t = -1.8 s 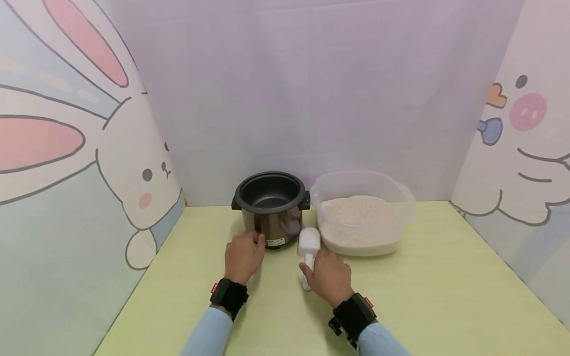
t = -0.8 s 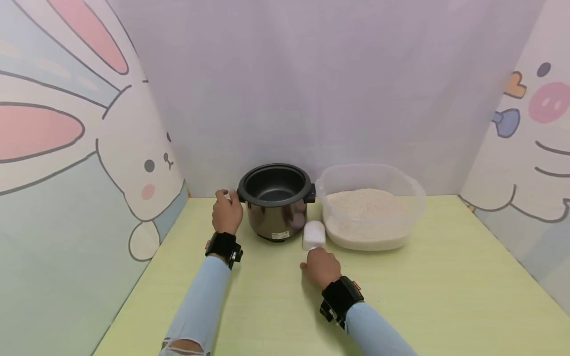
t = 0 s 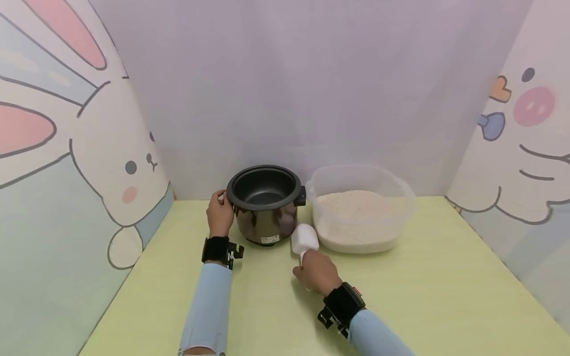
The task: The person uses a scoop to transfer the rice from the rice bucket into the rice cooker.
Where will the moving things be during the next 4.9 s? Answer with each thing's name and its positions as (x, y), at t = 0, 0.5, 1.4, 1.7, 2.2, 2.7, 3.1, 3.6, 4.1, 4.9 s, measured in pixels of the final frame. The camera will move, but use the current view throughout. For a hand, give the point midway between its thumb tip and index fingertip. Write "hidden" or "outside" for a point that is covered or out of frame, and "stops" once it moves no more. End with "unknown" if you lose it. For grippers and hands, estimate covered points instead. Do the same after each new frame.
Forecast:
white plastic rice scoop: (305, 241) (306, 241) (304, 244) (306, 221) (324, 187) (359, 179) (372, 184) (376, 192) (365, 200) (356, 207)
right hand: (306, 272) (307, 264) (317, 258) (320, 237) (339, 207) (371, 200) (381, 206) (381, 211) (376, 216) (365, 218)

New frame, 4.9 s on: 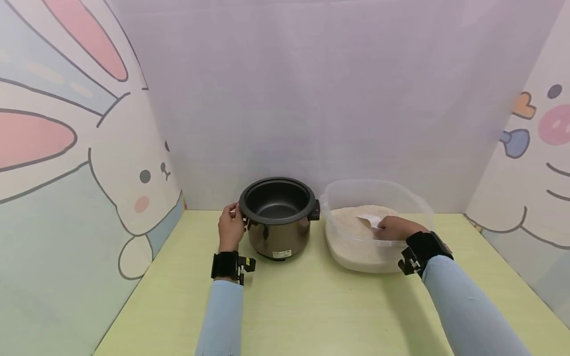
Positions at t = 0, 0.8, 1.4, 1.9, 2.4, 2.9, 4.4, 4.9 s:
white plastic rice scoop: (372, 222) (363, 225) (357, 211) (359, 207) (362, 196) (347, 179) (312, 172) (310, 174)
right hand: (382, 234) (370, 230) (375, 217) (376, 214) (377, 203) (361, 186) (321, 190) (318, 191)

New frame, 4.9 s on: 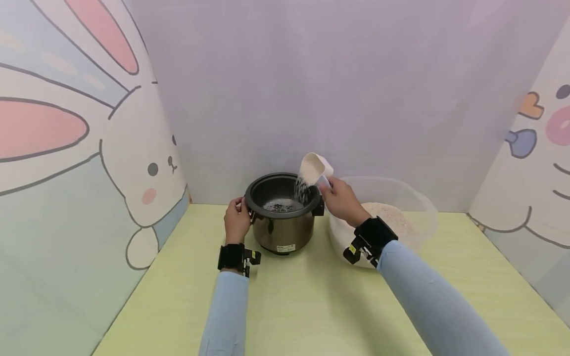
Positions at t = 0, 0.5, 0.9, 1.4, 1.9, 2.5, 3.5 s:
white plastic rice scoop: (316, 170) (317, 170) (315, 168) (313, 167) (312, 166) (308, 172) (341, 170)
right hand: (324, 188) (323, 187) (322, 185) (320, 186) (321, 187) (321, 191) (348, 187)

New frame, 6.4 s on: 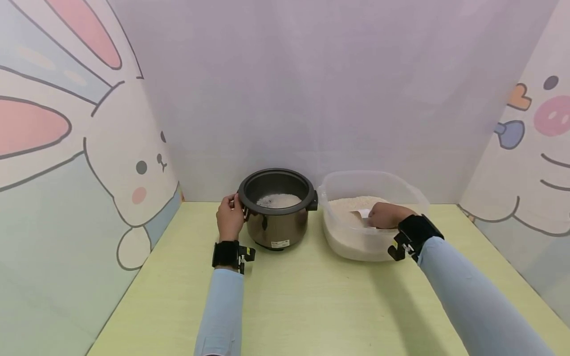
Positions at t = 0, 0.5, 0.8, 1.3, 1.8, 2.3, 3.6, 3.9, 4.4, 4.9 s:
white plastic rice scoop: hidden (351, 215) (348, 214) (343, 211) (345, 204) (350, 195) (325, 160) (317, 158) stops

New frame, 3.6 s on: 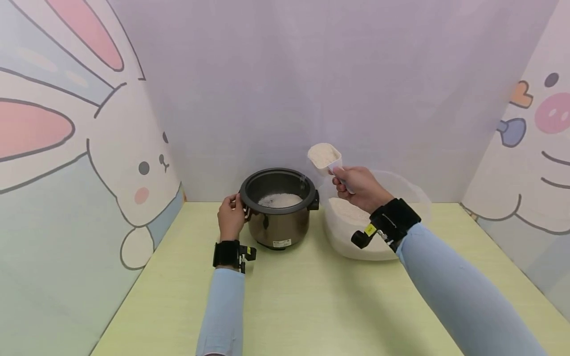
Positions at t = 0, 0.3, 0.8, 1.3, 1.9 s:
white plastic rice scoop: (326, 159) (318, 157) (317, 156) (316, 156) (309, 158)
right hand: (334, 172) (327, 171) (325, 168) (323, 170) (319, 176)

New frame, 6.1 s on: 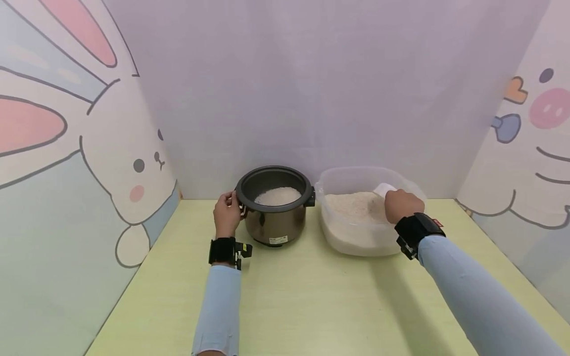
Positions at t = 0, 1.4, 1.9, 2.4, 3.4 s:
white plastic rice scoop: (384, 192) (368, 210) (358, 210) (355, 210) (350, 211)
right hand: (393, 209) (377, 215) (369, 216) unknown

